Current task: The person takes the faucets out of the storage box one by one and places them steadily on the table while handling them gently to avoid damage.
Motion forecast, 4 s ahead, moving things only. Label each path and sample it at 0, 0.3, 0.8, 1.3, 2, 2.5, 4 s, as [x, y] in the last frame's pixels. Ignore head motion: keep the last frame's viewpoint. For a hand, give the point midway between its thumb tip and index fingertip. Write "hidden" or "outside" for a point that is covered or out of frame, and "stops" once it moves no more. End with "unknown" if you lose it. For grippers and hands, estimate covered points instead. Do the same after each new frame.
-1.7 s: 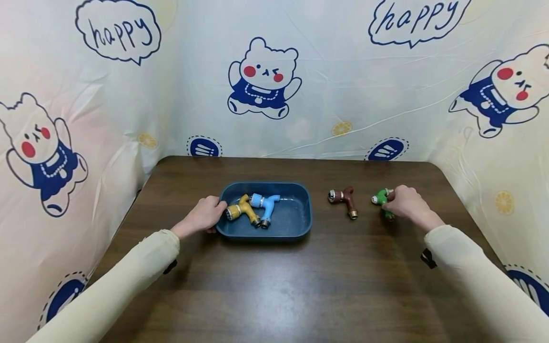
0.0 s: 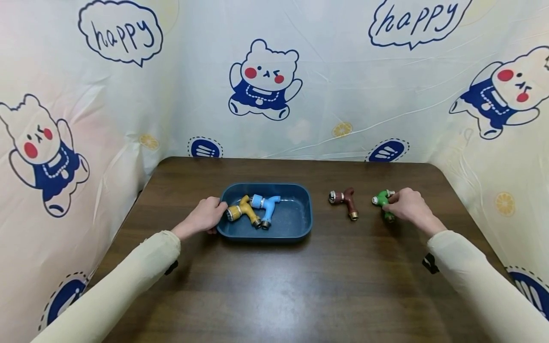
right hand: [380, 206] [380, 205] [375, 199] [368, 197] [354, 198] [348, 198] [324, 194]

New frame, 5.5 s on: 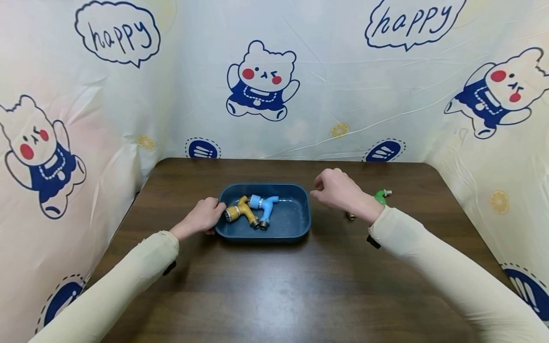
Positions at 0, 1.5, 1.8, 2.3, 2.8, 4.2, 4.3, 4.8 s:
right hand: [304, 192] [284, 192] [282, 197] [279, 200] [276, 201] [269, 206] [268, 205] [261, 209]

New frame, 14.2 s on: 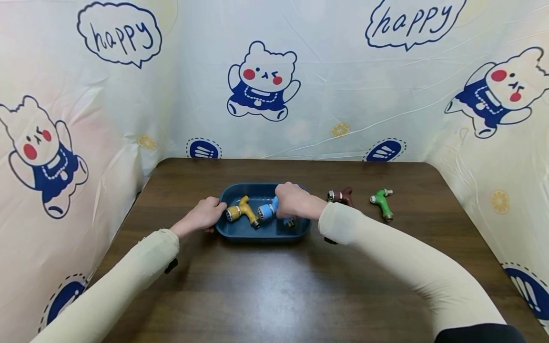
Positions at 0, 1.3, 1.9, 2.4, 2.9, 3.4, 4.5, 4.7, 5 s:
light blue faucet: [275, 209] [278, 207] [280, 207] [282, 206] [285, 205] [287, 204] [294, 204] [297, 204] [300, 205]
right hand: [270, 210] [275, 212] [279, 213] [281, 213] [282, 211] [286, 211] [293, 213] [295, 214] [300, 215]

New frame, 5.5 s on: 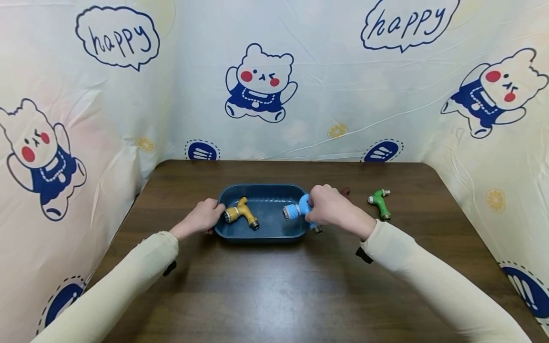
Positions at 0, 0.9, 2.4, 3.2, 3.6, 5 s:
light blue faucet: [304, 208] [311, 212] [320, 217] [324, 220] [325, 222] [335, 230]
right hand: [303, 218] [309, 224] [320, 228] [323, 232] [322, 234] [332, 241]

